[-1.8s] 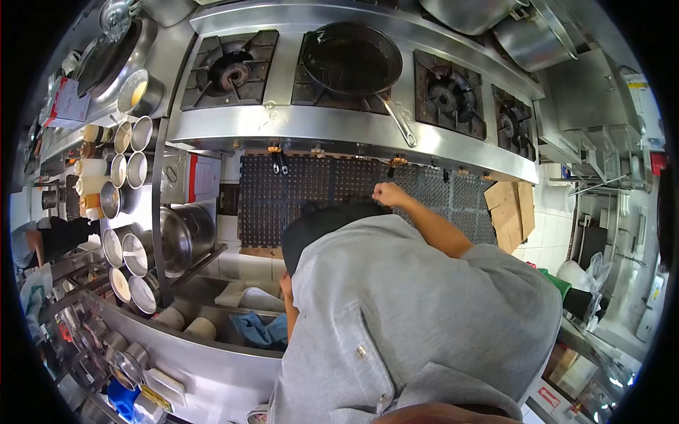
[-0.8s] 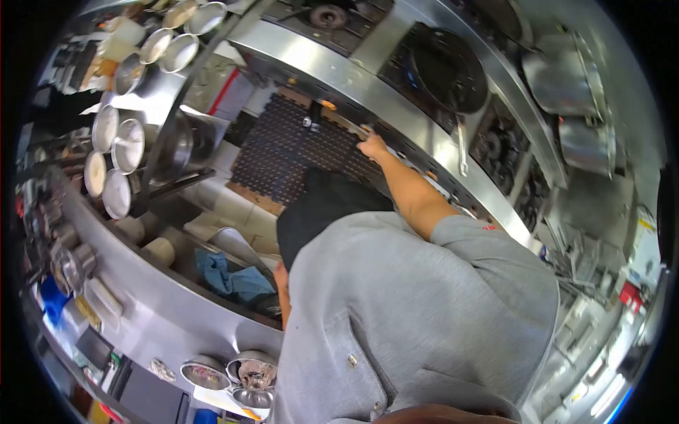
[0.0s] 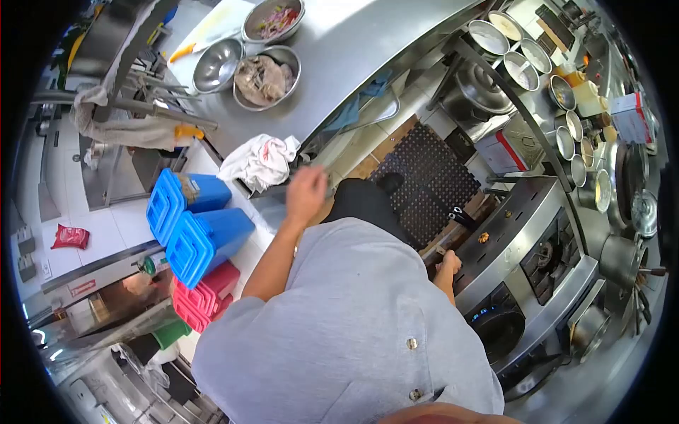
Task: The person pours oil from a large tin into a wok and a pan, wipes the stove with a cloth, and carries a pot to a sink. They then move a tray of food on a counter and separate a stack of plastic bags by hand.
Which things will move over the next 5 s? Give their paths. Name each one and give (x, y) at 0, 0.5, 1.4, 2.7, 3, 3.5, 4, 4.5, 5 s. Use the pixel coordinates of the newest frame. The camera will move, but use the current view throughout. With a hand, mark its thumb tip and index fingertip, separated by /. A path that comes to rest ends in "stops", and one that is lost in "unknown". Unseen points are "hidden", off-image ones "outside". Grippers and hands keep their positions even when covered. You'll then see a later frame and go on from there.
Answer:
white cloth with red marks: (260, 161) (355, 139) (514, 271) (489, 285) (450, 307) (442, 343) (424, 322) (421, 313) (273, 138)
brass stove knob: (443, 252) (457, 265) (457, 265) (457, 265) (457, 265) (457, 265) (457, 265) (457, 265) hidden
left hand: (323, 176)/(321, 169) (363, 147)/(361, 134) (435, 141)/(431, 140) (399, 156)/(395, 156) (382, 192)/(374, 190) (359, 239)/(353, 233) (351, 230)/(345, 230) (335, 209)/(332, 215) (251, 174)/(260, 172)
right hand: (448, 252)/(452, 261) (416, 183)/(425, 171) (512, 264)/(518, 271) (485, 288)/(494, 296) (438, 320)/(450, 323) (437, 344)/(445, 352) (412, 336)/(425, 340) (411, 322)/(424, 321) (267, 144)/(262, 117)

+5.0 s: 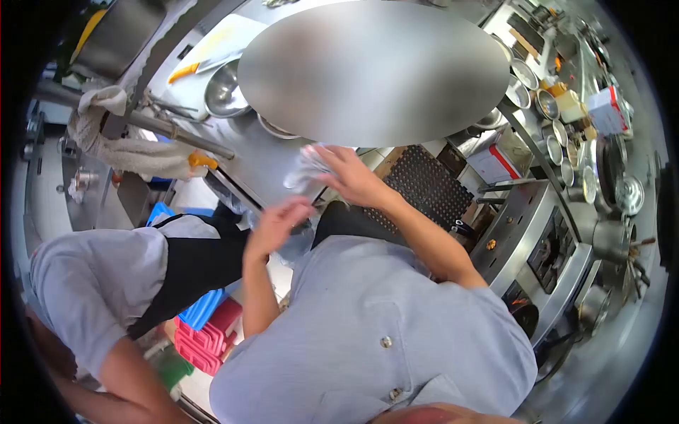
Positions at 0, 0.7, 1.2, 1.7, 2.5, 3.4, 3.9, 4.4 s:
white cloth with red marks: (308, 169) (267, 174) (287, 161) stops
long beige towel: (136, 154) (142, 190) (197, 157) (191, 163) stops
left hand: (303, 208)/(310, 206) (172, 225)/(169, 222) (244, 179)/(242, 178) (285, 268)/(264, 282) (341, 354)/(329, 357) outside unknown
right hand: (322, 176)/(317, 147) (264, 197)/(238, 182) (308, 203)/(308, 210) (321, 224)/(301, 214) (332, 242)/(326, 242) (251, 388)/(250, 386) unknown

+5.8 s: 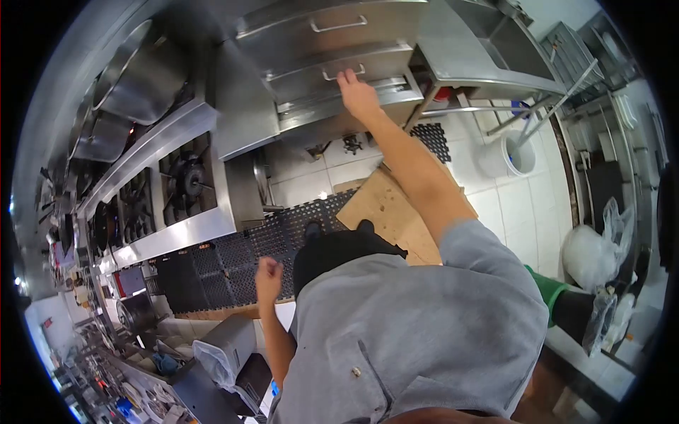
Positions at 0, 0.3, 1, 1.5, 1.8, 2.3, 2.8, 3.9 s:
steel pot full of utensils: hidden hidden hidden hidden hidden hidden (46, 234) (52, 210)
empty two-handled steel stockpot: hidden hidden hidden hidden hidden hidden (53, 238) (68, 210)
left hand: (282, 270)/(276, 268) (304, 325)/(302, 325) (273, 320)/(274, 321) (199, 321)/(201, 320) (174, 333)/(176, 332) (140, 334)/(141, 334) (74, 269)/(75, 267) (63, 209)/(64, 207)
right hand: (348, 91)/(343, 72) (352, 96)/(343, 72) (365, 255)/(369, 246) (228, 267)/(230, 258) (132, 293)/(131, 288) (94, 301)/(94, 298) (80, 278)/(80, 275) (56, 207)/(59, 207)

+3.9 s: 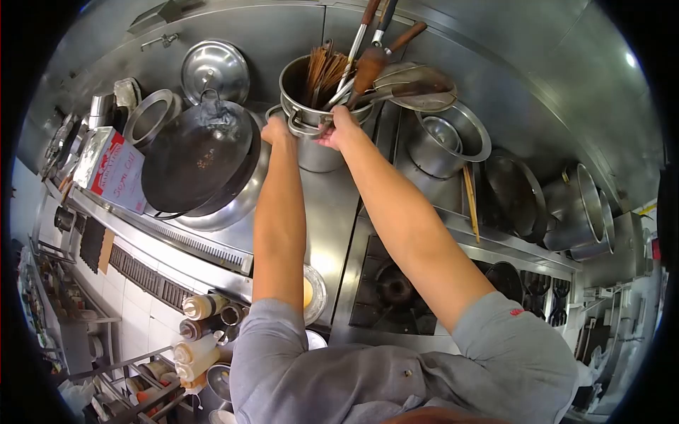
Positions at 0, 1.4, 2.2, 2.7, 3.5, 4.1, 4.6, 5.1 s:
steel pot full of utensils: (324, 93) (340, 148) (360, 85) (347, 108) (557, 307) hidden hidden hidden
empty two-handled steel stockpot: (320, 146) (317, 201) (307, 194) (305, 197) (333, 187) (573, 351) (573, 370) (582, 356)
left hand: (274, 116)/(277, 117) (268, 138)/(267, 135) (248, 174)/(250, 166) (246, 178)/(248, 168) (324, 297)/(294, 248) (589, 377)/(592, 365) (599, 357)/(599, 354) (599, 340)/(599, 337)
right hand: (332, 107)/(323, 114) (393, 147)/(402, 155) (419, 60)/(420, 68) (376, 105)/(378, 109) (530, 349)/(532, 328) outside outside (521, 410)/(520, 410)

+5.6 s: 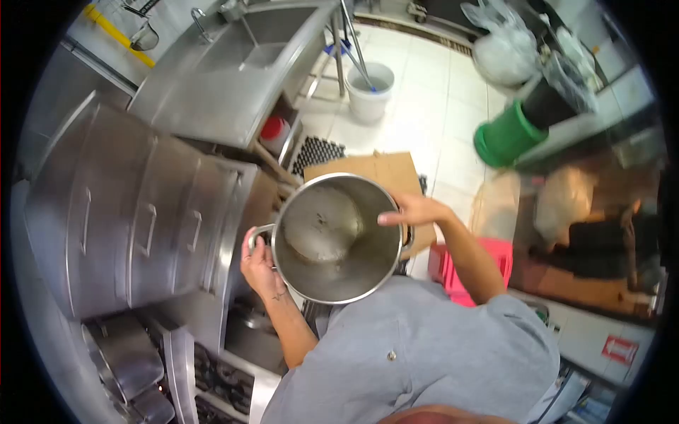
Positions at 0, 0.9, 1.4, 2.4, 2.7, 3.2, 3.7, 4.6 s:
empty two-handled steel stockpot: (337, 238) (246, 46) (237, 51) (237, 51) (237, 51) (237, 51) hidden hidden
left hand: (258, 237)/(252, 227) (282, 180)/(287, 175) (319, 163)/(324, 164) (369, 208)/(376, 203) (402, 270)/(403, 265) (402, 316)/(403, 308) (397, 363)/(397, 357) outside/(378, 423)
right hand: (385, 210)/(376, 190) (266, 35)/(266, 33) (210, 27)/(209, 27) (252, 85)/(255, 84) (290, 178)/(289, 172) (323, 242)/(324, 240) (302, 368)/(302, 365) outside

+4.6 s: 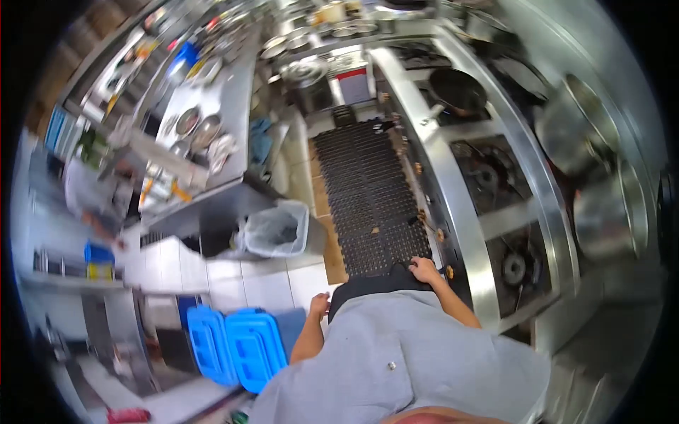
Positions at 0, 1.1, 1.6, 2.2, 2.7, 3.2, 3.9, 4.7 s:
left hand: (328, 293)/(330, 297) (348, 270)/(347, 272) (356, 269)/(355, 271) (349, 280)/(352, 283) (345, 287)/(348, 289) (326, 320)/(329, 321) (260, 328)/(263, 328) (181, 301)/(184, 301)
right hand: (408, 270)/(411, 264) (427, 271)/(427, 264) (428, 267)/(428, 261) (426, 267)/(425, 262) (421, 268)/(420, 263) (399, 264)/(401, 261) (292, 263)/(293, 260) (187, 264)/(190, 261)

